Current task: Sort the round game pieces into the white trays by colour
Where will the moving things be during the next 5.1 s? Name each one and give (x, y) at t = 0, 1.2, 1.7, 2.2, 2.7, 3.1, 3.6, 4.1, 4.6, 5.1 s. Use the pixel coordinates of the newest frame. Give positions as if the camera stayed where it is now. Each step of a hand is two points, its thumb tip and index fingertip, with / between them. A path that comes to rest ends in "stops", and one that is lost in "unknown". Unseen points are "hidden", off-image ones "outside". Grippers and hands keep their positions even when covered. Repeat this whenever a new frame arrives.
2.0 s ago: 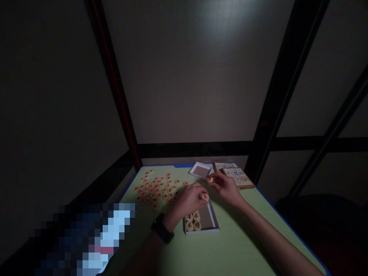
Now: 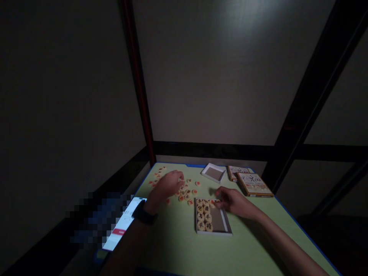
left hand: (181, 181)/(182, 182) (158, 176)/(163, 175) (179, 172)/(185, 173) (177, 175)/(183, 175) (179, 177)/(182, 177) (177, 172)/(182, 172) (159, 180)/(163, 179) (166, 194)/(170, 192) (165, 200)/(170, 200) (170, 200)/(172, 203)
right hand: (217, 203)/(216, 198) (219, 191)/(218, 194) stops

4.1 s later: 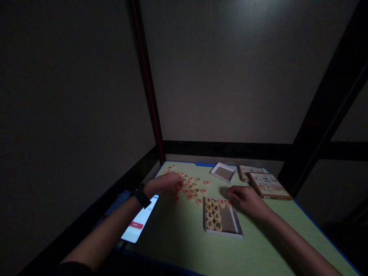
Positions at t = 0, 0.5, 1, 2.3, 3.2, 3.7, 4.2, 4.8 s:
round wooden piece with red character: hidden hidden hidden (212, 193) (217, 198) (223, 204) stops
left hand: (175, 193)/(179, 191) (175, 198)/(179, 199) (179, 198)/(181, 201) (207, 193)/(212, 194) (217, 200)/(218, 200) (222, 211)/(220, 198) (210, 196)/(211, 198) (207, 195)/(209, 199)
right hand: (229, 194)/(229, 200) (230, 194)/(229, 200) (229, 193)/(228, 198) (228, 213)/(232, 218) (223, 200)/(229, 208) (224, 208)/(232, 217) (226, 212)/(231, 219) (229, 215)/(230, 215)

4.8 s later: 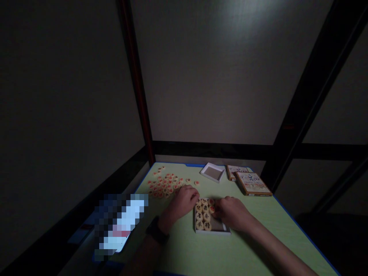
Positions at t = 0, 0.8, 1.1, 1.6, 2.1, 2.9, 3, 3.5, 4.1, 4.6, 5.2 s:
left hand: (197, 195)/(199, 199) (196, 192)/(196, 197) (195, 193)/(195, 193) (183, 196)/(184, 195) (189, 199)/(189, 197) (176, 191)/(177, 191) (176, 191)/(176, 194) (183, 204)/(183, 201) (182, 201)/(181, 195) (179, 195)/(180, 194) (182, 198)/(182, 198)
right hand: (217, 213)/(219, 213) (224, 211)/(220, 216) (218, 212)/(220, 217) (212, 190)/(208, 188) (193, 189)/(188, 189) (190, 192)/(188, 189) (192, 200)/(189, 196) (194, 189)/(189, 189) (186, 188)/(183, 187) (199, 185)/(193, 184) (220, 219)/(212, 219)

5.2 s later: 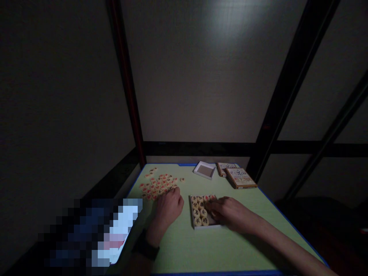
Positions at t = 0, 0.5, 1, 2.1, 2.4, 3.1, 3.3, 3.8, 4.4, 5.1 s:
round wooden game piece: hidden hidden hidden hidden hidden (179, 203) (176, 199) (189, 200) (206, 202) (212, 214)
left hand: (178, 197)/(178, 198) (178, 198)/(179, 200) (179, 199)/(179, 200) (179, 199)/(179, 200) (176, 195)/(177, 196) (178, 205)/(176, 202) (169, 195)/(167, 195) (164, 191)/(163, 193) (170, 191)/(170, 193) (172, 192)/(172, 193)
right hand: (217, 213)/(208, 214) (221, 215)/(215, 209) (217, 207)/(210, 203) (216, 204)/(213, 203) (218, 205)/(214, 203) (196, 190)/(191, 189) (181, 205)/(179, 199) (181, 198)/(173, 195) (210, 205)/(205, 204) (216, 215)/(209, 213)

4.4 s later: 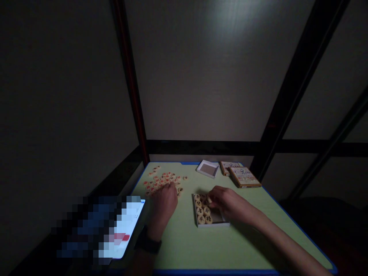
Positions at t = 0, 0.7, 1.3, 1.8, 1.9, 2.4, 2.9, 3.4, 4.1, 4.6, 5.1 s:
round wooden game piece: (210, 200) (215, 212) hidden hidden hidden hidden hidden hidden hidden hidden hidden
round wooden game piece: hidden hidden hidden hidden hidden (178, 170) (218, 207) (218, 214) hidden hidden hidden
left hand: (173, 189)/(173, 191) (175, 191)/(175, 191) (176, 191)/(175, 192) (180, 197)/(182, 195) (178, 195)/(180, 194) (179, 196)/(181, 195) (184, 197)/(186, 199) (183, 197)/(185, 199) (183, 197)/(185, 199) (178, 194)/(181, 194) (160, 191)/(165, 188)
right hand: (213, 203)/(209, 203) (220, 214)/(213, 212) (218, 209)/(215, 213) (176, 180)/(175, 180) unknown

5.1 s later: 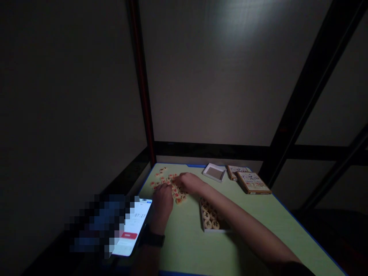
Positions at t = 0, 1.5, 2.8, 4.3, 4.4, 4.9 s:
round wooden game piece: hidden hidden hidden (200, 198) (201, 198) (215, 202)
left hand: (166, 192)/(171, 189) (168, 193)/(174, 187) (170, 190)/(172, 191) (205, 197)/(201, 192) stops

